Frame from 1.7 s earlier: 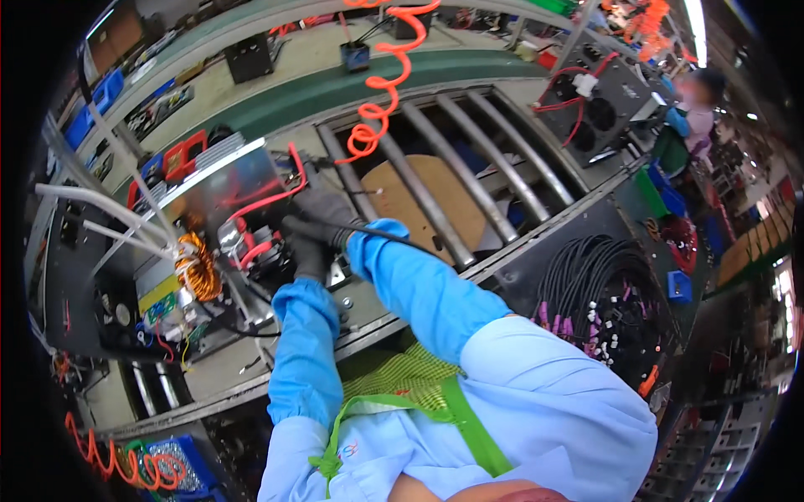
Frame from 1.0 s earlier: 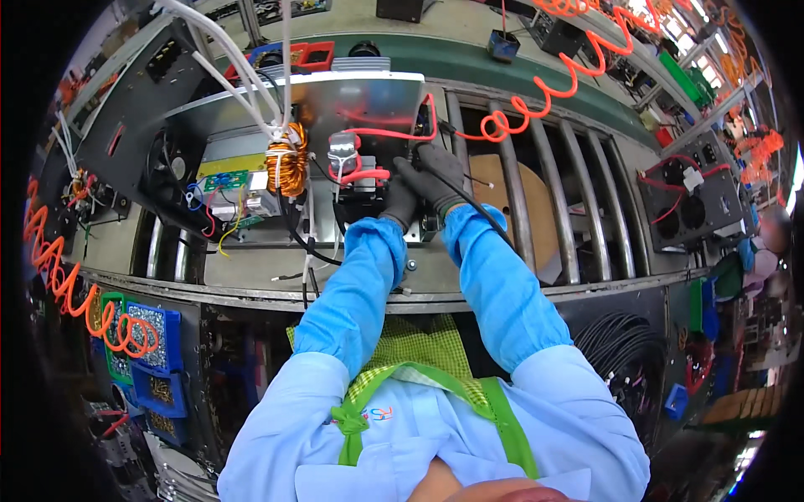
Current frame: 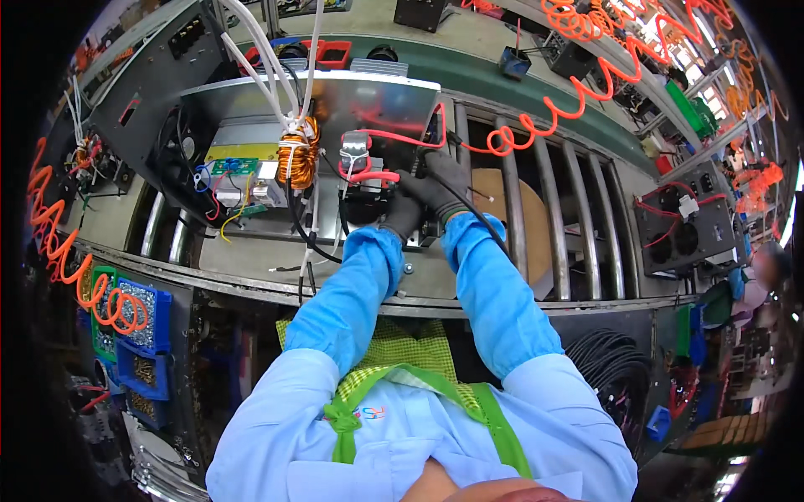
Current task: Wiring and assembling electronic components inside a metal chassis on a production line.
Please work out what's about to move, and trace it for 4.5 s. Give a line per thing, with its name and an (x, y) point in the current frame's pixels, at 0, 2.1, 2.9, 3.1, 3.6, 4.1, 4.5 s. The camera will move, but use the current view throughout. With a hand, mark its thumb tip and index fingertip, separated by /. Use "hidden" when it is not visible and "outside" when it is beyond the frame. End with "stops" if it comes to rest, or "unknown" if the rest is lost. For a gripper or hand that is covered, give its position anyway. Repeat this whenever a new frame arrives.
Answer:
silver combination wrench: hidden hidden (163, 409) (163, 409) (163, 409) (185, 397) (394, 277)
thick black cable: (469, 205) (460, 190) (472, 165) (483, 165) (476, 195) (481, 198) (478, 190)
left hand: (422, 187)/(421, 180) (418, 187)/(415, 183) (358, 309)/(364, 292) (195, 374)/(192, 368) (182, 413)/(173, 407) (181, 404)/(175, 382) (408, 245)/(412, 256)
right hand: (405, 176)/(427, 166) (406, 171)/(417, 162) (414, 162)/(426, 168) (421, 157)/(428, 164) (415, 171)/(428, 161) stops

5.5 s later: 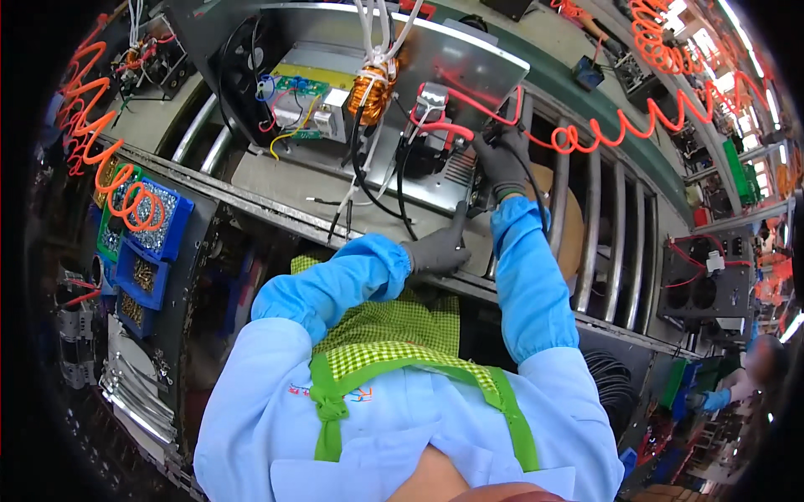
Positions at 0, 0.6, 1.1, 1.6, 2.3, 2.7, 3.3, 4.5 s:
silver combination wrench: (464, 208) (472, 207) (473, 189) (468, 193) hidden hidden hidden (454, 190)
thick black cable: (528, 171) (527, 171) (522, 172) (526, 171) (528, 174) (527, 179) (521, 184) (519, 195)
left hand: (466, 256)/(455, 204) (485, 229)/(472, 228) (488, 189)/(483, 206) (475, 249)/(463, 199) (493, 219)/(474, 175) (489, 234)/(476, 197) (486, 219)/(469, 186) (474, 209)/(474, 208)
right hand: (472, 140)/(492, 132) (476, 137)/(494, 129) (471, 141)/(485, 131) (482, 143)/(494, 133) (482, 142)/(493, 133) (481, 144)/(493, 139) (476, 143)/(490, 136) (469, 190)/(484, 171)

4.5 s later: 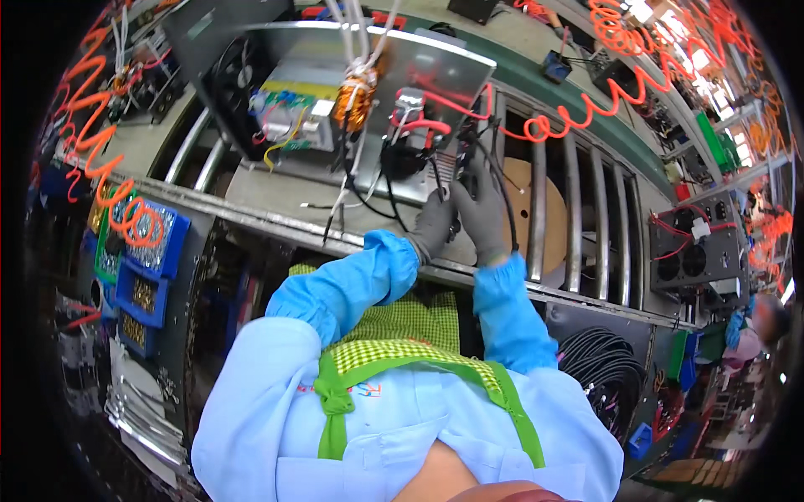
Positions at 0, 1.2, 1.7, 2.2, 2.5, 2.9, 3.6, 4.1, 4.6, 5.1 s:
silver combination wrench: (438, 186) (311, 203) (330, 207) stops
thick black cable: (500, 186) (474, 182) (436, 170) (447, 151) (431, 157) (428, 170) stops
pair of long white-sleeved leads: (357, 23) (357, 23) (357, 23) (357, 23) (357, 23) (357, 23) (357, 23) outside outside (471, 38)
single white-sleeved lead with black tip: (387, 28) (387, 28) (387, 28) (387, 28) (387, 28) (387, 28) outside (259, 25) (285, 5) (253, 25)
left hand: (459, 204)/(459, 203) (286, 212)/(295, 196) (356, 217)/(369, 189) (414, 177)/(417, 171) (401, 180)/(399, 179) (399, 129)/(388, 121) (368, 19)/outside (388, 16)/(347, 25) (391, 19)/(368, 12) (363, 21)/(313, 3)
right hand: (453, 185)/(465, 167) (471, 164)/(464, 173) (405, 170)/(410, 191) (437, 200)/(436, 190) (462, 102)/(463, 88) (405, 111)/(416, 99) (429, 165)/(410, 145) (382, 36)/(375, 32) outside (581, 88)/(584, 103)

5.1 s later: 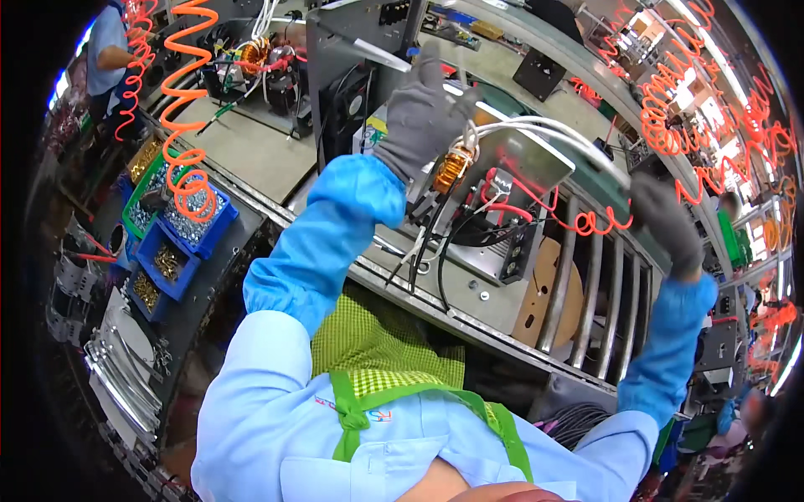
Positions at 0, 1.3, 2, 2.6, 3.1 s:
pair of long white-sleeved leads: (553, 128) (545, 182) (541, 189) (535, 185) (524, 172)
left hand: (477, 91)/(438, 57) (473, 292)/(479, 285) (515, 255)/(516, 247) (518, 248)/(518, 255) (513, 238)/(511, 245)
right hand: (630, 191)/(629, 204) (534, 235)/(534, 230) (530, 244)/(535, 238) (523, 240)/(527, 235) (522, 231)/(546, 218)

